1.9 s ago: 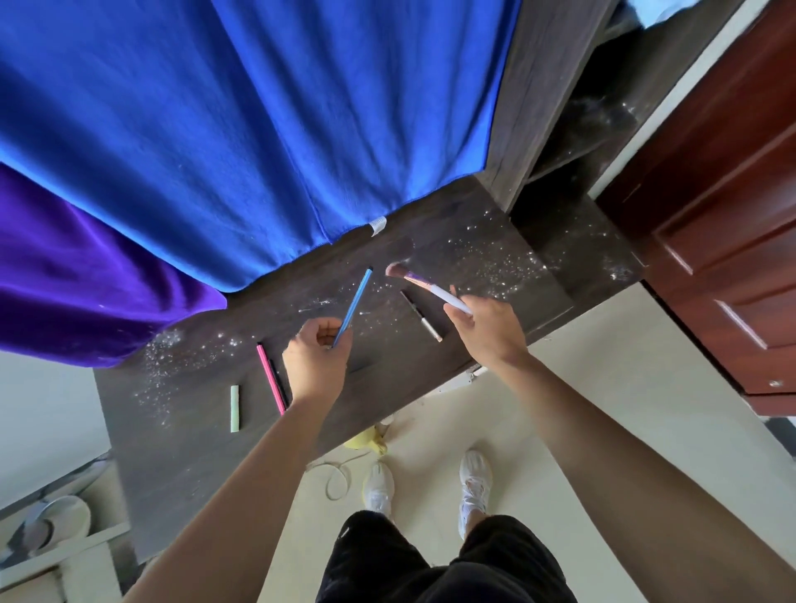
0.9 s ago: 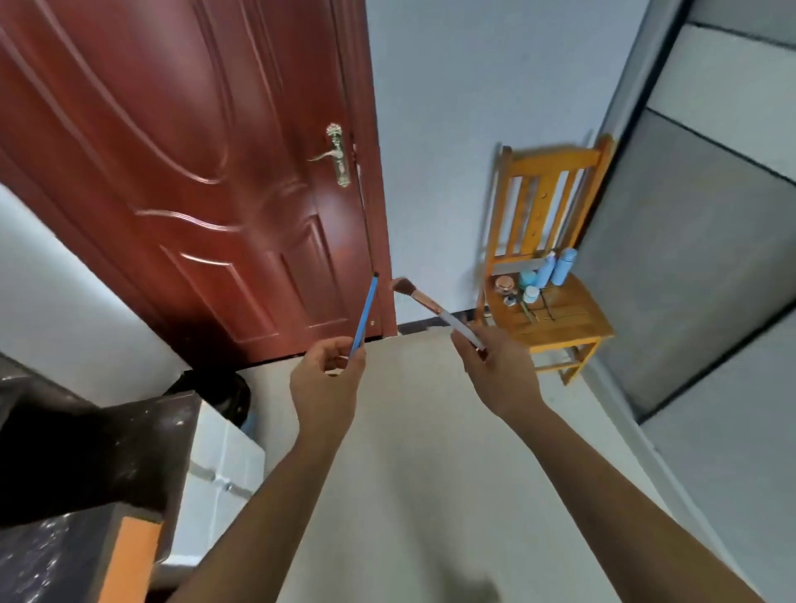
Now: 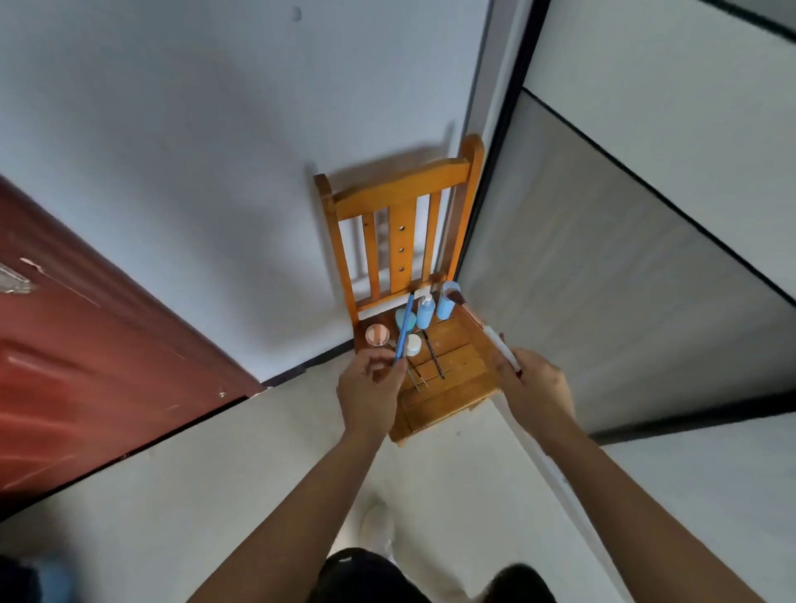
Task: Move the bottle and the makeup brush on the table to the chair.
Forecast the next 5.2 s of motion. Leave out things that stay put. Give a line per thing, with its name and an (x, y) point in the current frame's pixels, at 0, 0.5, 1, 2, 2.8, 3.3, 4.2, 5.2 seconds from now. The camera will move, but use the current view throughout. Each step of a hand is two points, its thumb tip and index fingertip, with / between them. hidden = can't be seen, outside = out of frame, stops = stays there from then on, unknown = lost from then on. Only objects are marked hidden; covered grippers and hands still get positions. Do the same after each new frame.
blue makeup pencil: (404, 327) (432, 342) (421, 357) (421, 368) stops
white-handled makeup brush: (486, 328) (474, 333) (453, 342) (447, 348) stops
left hand: (406, 361)/(398, 357) (446, 352)/(442, 357) (438, 368)/(436, 368) (371, 288)/(332, 275) unknown
right hand: (497, 351)/(505, 378) (485, 337)/(493, 351) (460, 351)/(465, 357) (423, 244)/(412, 222) unknown

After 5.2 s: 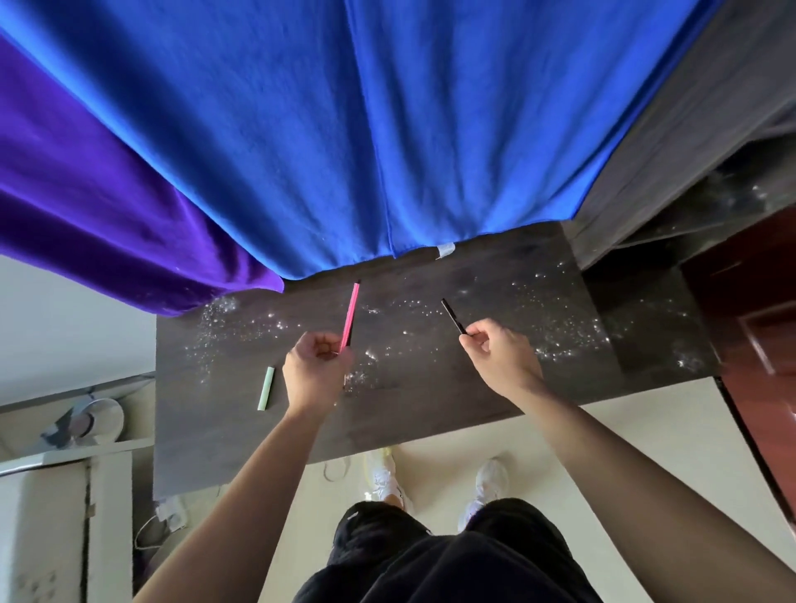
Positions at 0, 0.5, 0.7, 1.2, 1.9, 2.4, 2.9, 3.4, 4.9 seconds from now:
pink and black makeup pencil pair: (350, 320) (548, 307) (757, 488) outside outside outside outside outside outside
black and silver makeup pencil: (458, 322) (651, 399) outside outside hidden outside outside outside hidden
left hand: (347, 353)/(342, 345) (521, 338)/(518, 337) (700, 511)/(706, 507) outside outside outside outside outside unknown
right hand: (464, 336)/(467, 334) (636, 416)/(644, 421) outside outside outside outside outside outside unknown

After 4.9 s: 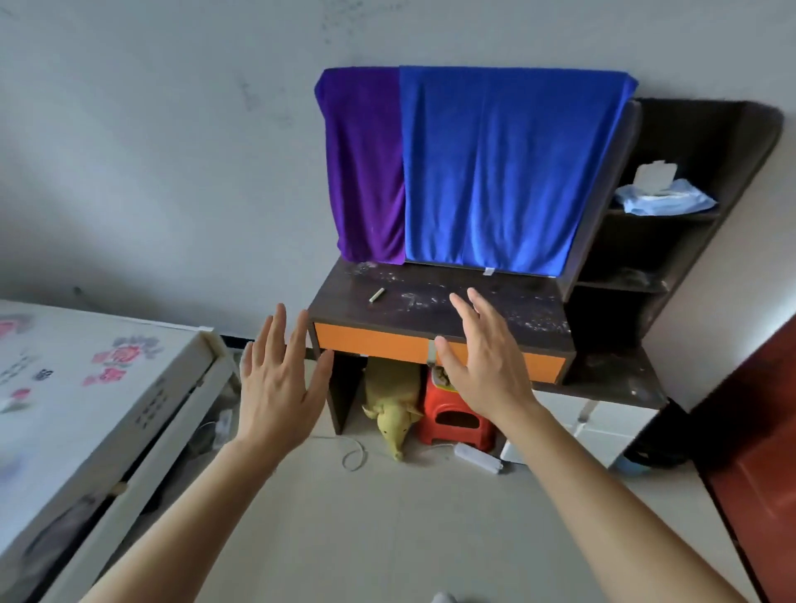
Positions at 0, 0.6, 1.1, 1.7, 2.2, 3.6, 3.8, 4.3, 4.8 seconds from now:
pale green cosmetic tube: (376, 295) (376, 295) (376, 295) (403, 280) (533, 365) hidden hidden outside hidden
left hand: (325, 354)/(301, 313) (338, 242)/(327, 223) (339, 277)/(339, 268) (359, 278)/(366, 267) (477, 304)/(499, 289) unknown
right hand: (441, 337)/(457, 295) (387, 251)/(399, 236) (374, 280)/(390, 276) (399, 283)/(406, 282) (519, 374)/(538, 375) unknown

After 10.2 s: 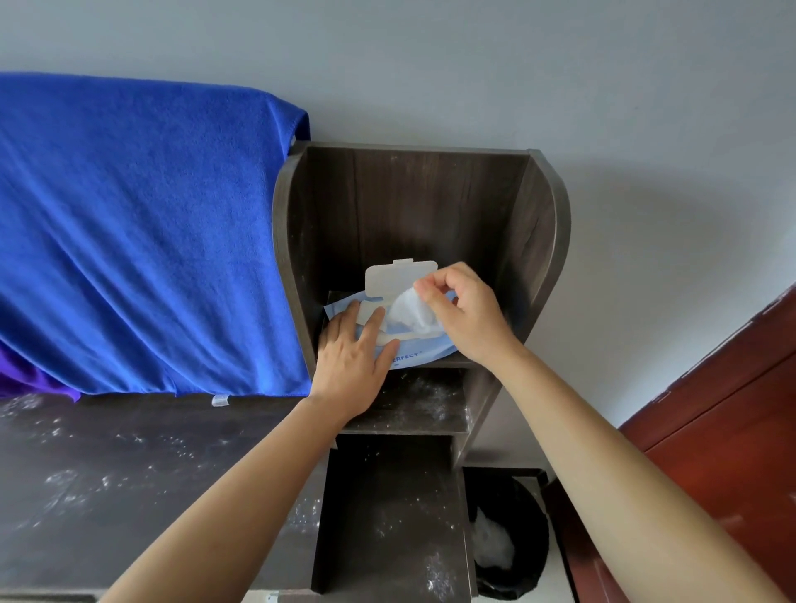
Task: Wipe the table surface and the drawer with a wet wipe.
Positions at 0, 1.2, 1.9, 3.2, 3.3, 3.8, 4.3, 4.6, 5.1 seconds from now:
white wet wipe: (412, 311) (432, 313) (430, 390) (273, 530) (272, 525) (275, 514) (273, 518) (280, 453) (271, 522)
left hand: (391, 342)/(375, 310) (387, 342)/(371, 310) (347, 399)/(334, 348) (206, 520)/(190, 494) stops
right hand: (420, 284)/(423, 288) (442, 293)/(437, 292) (421, 282)/(413, 290) (266, 533)/(309, 492) (263, 530)/(309, 491) (248, 546)/(273, 492) (246, 551)/(272, 499) (253, 470)/(284, 429) (241, 553)/(273, 498)

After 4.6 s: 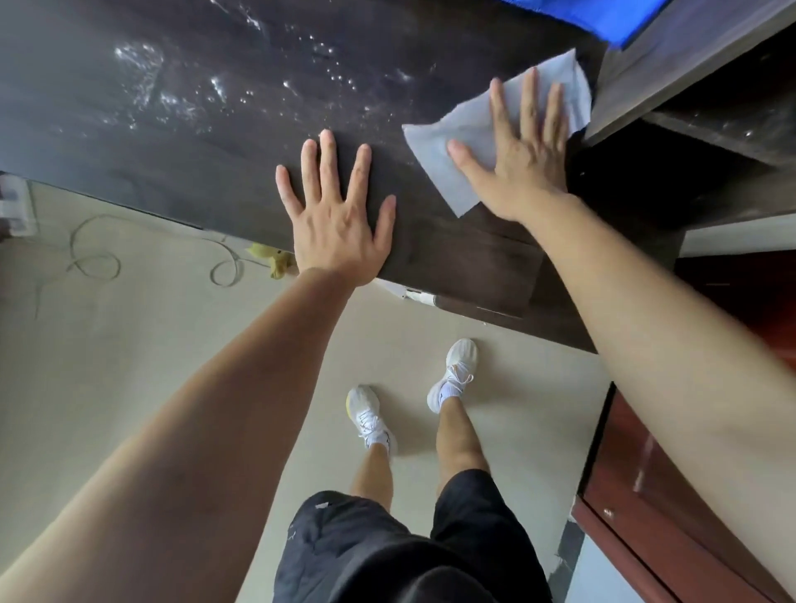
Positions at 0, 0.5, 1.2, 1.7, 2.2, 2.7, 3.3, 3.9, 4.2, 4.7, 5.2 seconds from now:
white wet wipe: (495, 128) (478, 229) (472, 138) (470, 74) (506, 187) (394, 156) (472, 85) (520, 85) (390, 141) (427, 60) (346, 92)
left hand: (385, 195)/(356, 149) (381, 195)/(354, 150) (381, 195)/(355, 149) (378, 197)/(353, 150) (383, 196)/(358, 153) (290, 160)/(284, 122) (291, 161)/(284, 122) (290, 155)/(283, 122) (285, 155)/(278, 116) (137, 78)/(113, 19) (145, 84)/(124, 28)
right hand: (456, 144)/(502, 85) (437, 255)/(477, 196) (432, 154)/(473, 98) (433, 83)/(478, 24) (482, 210)/(520, 140) (344, 160)/(375, 115) (435, 64)/(464, 25) (481, 59)/(518, 29) (354, 155)/(353, 109) (385, 47)/(416, 8) (306, 105)/(318, 57)

